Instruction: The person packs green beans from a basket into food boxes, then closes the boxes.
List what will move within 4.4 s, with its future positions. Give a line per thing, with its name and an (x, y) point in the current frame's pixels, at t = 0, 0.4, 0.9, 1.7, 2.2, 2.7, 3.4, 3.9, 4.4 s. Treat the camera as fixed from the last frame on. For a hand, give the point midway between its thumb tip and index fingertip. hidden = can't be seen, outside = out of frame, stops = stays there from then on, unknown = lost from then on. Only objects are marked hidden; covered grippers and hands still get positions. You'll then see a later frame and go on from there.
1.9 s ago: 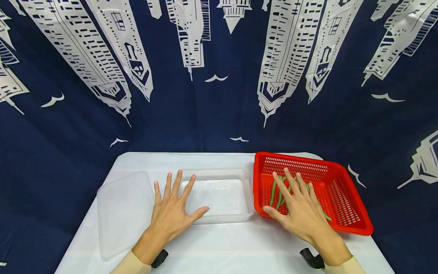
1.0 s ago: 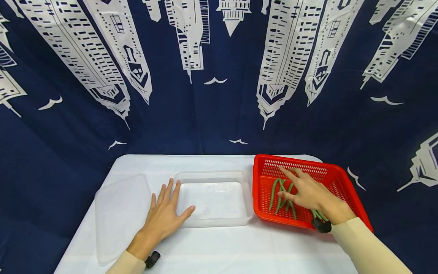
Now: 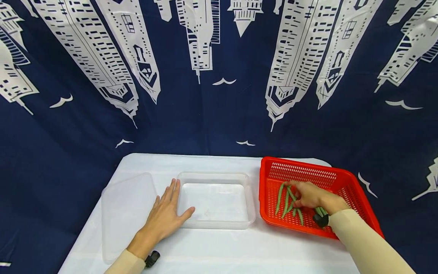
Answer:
green bean: (296, 203) (296, 203) (297, 198) (265, 182) (234, 185) (210, 194) (191, 198) (194, 205) (196, 203)
right hand: (293, 196) (295, 196) (295, 187) (265, 173) (233, 176) (210, 183) (193, 187) (200, 183) (220, 176)

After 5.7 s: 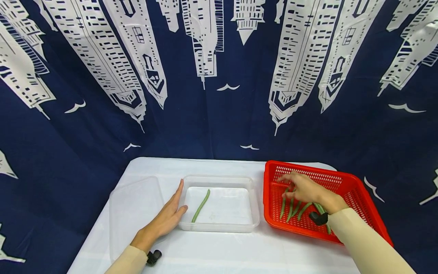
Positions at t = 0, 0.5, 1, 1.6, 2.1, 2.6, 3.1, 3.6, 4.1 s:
green bean: (284, 202) (284, 201) (283, 199) (284, 190) (270, 183) (247, 183) (229, 186) (215, 193) (198, 199)
right hand: (284, 190) (288, 206) (287, 204) (288, 193) (276, 185) (255, 182) (237, 185) (221, 192) (206, 195)

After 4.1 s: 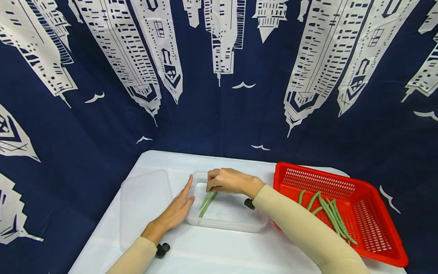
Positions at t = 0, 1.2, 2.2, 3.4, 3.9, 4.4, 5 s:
green bean: (301, 199) (301, 199) (301, 199) (308, 209) (308, 206) (304, 201) (304, 193)
right hand: (215, 192) (219, 187) (285, 184) (302, 210) (302, 207) (302, 201) (303, 194)

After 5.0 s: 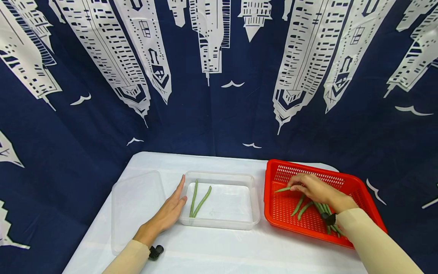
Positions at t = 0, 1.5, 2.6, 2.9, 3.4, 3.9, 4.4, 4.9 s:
green bean: (289, 189) (256, 182) (218, 189) (211, 192) (208, 197) (210, 201) stops
right hand: (294, 190) (265, 181) (224, 188) (219, 190) (215, 193) (219, 194) (237, 188) (271, 185)

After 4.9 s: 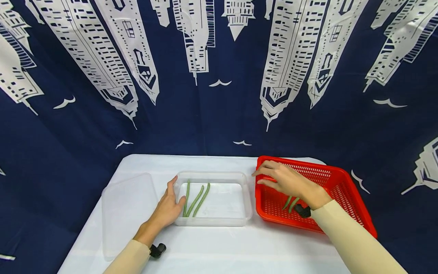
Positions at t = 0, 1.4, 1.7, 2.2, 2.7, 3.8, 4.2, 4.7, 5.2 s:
green bean: (289, 200) (288, 196) (289, 197) (286, 193) (280, 186) (254, 176) (243, 179) (226, 186) (215, 192)
right hand: (261, 181) (293, 198) (293, 197) (291, 195) (285, 188) (263, 175) (250, 177) (233, 184) (221, 190)

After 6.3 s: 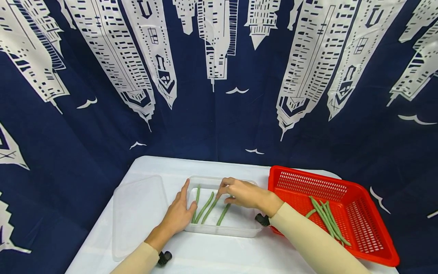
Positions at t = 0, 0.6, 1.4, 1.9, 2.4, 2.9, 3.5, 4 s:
green bean: (311, 212) (311, 212) (311, 212) (311, 212) (314, 213) (309, 206) (304, 190) (297, 184)
right hand: (226, 202) (241, 196) (298, 190) (311, 207) (314, 216) (309, 208) (304, 194) (297, 187)

